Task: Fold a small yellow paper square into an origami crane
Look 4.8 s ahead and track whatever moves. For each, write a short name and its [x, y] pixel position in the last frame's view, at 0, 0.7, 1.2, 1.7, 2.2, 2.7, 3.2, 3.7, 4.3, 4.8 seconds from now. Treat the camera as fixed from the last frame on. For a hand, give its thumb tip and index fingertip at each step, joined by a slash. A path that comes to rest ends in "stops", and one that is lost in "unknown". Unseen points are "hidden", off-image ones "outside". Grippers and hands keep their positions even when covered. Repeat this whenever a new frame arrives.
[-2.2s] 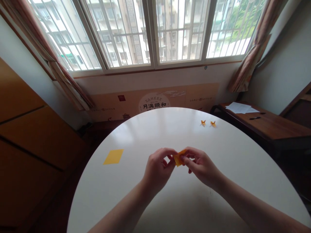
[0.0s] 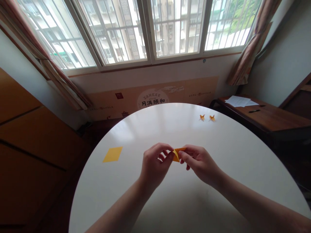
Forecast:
left hand: [171, 154]/[174, 153] [180, 155]/[175, 154] [174, 148]/[170, 147] [175, 153]/[172, 148] [178, 157]/[176, 146] [177, 157]/[179, 153] [172, 160]/[176, 155] [171, 158]/[171, 156] [173, 156]/[176, 153] [180, 154]/[180, 152]
right hand: [178, 152]/[174, 157] [179, 153]/[178, 161] [175, 156]/[173, 154] [174, 155]/[174, 156] [180, 156]/[177, 158] [179, 157]/[177, 159] [177, 160]/[175, 162] [179, 159]/[178, 162] [181, 157]/[182, 160] [181, 152]/[184, 157]

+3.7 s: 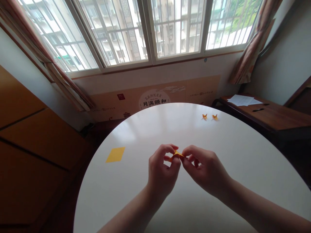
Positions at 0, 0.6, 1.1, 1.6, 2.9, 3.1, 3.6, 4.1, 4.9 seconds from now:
folded yellow origami paper: [178, 155] [180, 153] [184, 154] [183, 151] [180, 150] [180, 151] [179, 154] [179, 154] [178, 156]
left hand: [174, 158]/[175, 156] [176, 155]/[179, 153] [184, 153]/[184, 152] [185, 155]/[181, 153] [181, 154]/[179, 146] [179, 155]/[179, 147] [176, 151]/[179, 149] [181, 149]/[180, 145] [171, 147]/[175, 145]
right hand: [183, 158]/[182, 162] [184, 157]/[186, 160] [185, 152]/[187, 156] [185, 153]/[186, 151] [183, 152]/[182, 148] [182, 154]/[182, 151] [181, 158]/[181, 154] [182, 158]/[182, 154] [177, 158]/[176, 165]

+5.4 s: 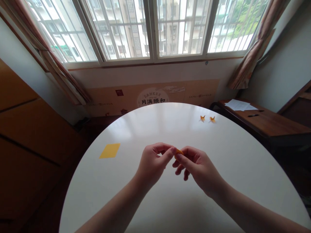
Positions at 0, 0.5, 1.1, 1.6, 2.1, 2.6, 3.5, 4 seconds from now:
folded yellow origami paper: [178, 152] [177, 152] [177, 159] [175, 151] [177, 152] [177, 159] [186, 148] [180, 152]
left hand: [177, 149]/[178, 154] [174, 147]/[176, 154] [172, 144]/[172, 152] [179, 153]/[176, 156] [178, 153]/[176, 153] [175, 157]/[176, 159] [169, 155]/[171, 157] [177, 152]/[176, 156]
right hand: [175, 153]/[175, 161] [174, 154]/[173, 159] [174, 156]/[175, 164] [175, 155]/[175, 162] [177, 155]/[177, 160] [177, 158]/[176, 161] [188, 146]/[188, 149] [181, 151]/[182, 154]

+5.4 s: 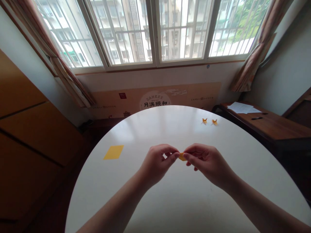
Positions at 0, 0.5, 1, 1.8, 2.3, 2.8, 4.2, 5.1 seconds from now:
folded yellow origami paper: [182, 156] [181, 157] [182, 164] [185, 167] [181, 153] [179, 147] [182, 156] [182, 164]
left hand: [178, 154]/[180, 157] [179, 154]/[181, 159] [177, 165]/[180, 165] [173, 168]/[175, 170] [180, 148]/[183, 162] [175, 148]/[175, 159] [183, 155]/[181, 161] [183, 160]/[178, 165]
right hand: [182, 156]/[182, 158] [181, 156]/[181, 158] [181, 163]/[181, 166] [186, 164]/[187, 167] [189, 156]/[185, 158] [190, 146]/[187, 141] [181, 153]/[181, 156] [181, 162]/[183, 163]

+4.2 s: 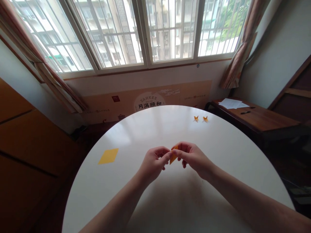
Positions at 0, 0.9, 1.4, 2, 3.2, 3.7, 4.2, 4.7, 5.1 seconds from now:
folded yellow origami paper: [174, 154] [175, 161] [174, 161] [177, 160] [169, 157] [169, 156] [168, 156] [170, 146] [166, 152]
left hand: [174, 153]/[174, 159] [175, 158]/[171, 162] [172, 159]/[169, 164] [174, 156]/[171, 163] [167, 147]/[167, 160] [168, 149]/[165, 159] [167, 148]/[163, 154] [163, 143]/[162, 150] [166, 147]/[167, 152]
right hand: [172, 151]/[173, 154] [173, 159]/[175, 160] [176, 161]/[177, 162] [177, 158]/[179, 160] [169, 154]/[172, 162] [167, 161]/[172, 168] [170, 162]/[173, 167] [170, 152]/[172, 159] [168, 160]/[169, 164]

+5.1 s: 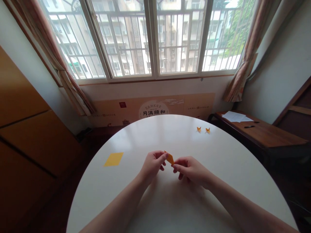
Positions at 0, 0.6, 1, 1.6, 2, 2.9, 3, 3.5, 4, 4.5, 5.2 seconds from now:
folded yellow origami paper: [170, 159] [175, 165] [173, 166] [175, 159] [174, 158] [174, 156] [175, 156] [177, 156] [177, 160] stops
left hand: [170, 154]/[171, 159] [175, 160]/[174, 164] [176, 160]/[174, 164] [170, 156]/[169, 156] [170, 158]/[171, 157] [170, 157]/[172, 159] [171, 157]/[173, 159] [174, 160]/[176, 160] [179, 162]/[175, 159] [178, 159]/[175, 164] [179, 160]/[177, 164]
right hand: [172, 166]/[172, 171] [174, 163]/[174, 167] [173, 165]/[173, 169] [176, 161]/[174, 163] [175, 160]/[172, 161] [174, 158]/[171, 159] [174, 158]/[171, 159] [176, 157]/[174, 160] [175, 160]/[175, 163] [177, 160]/[175, 163] [178, 161]/[175, 165]

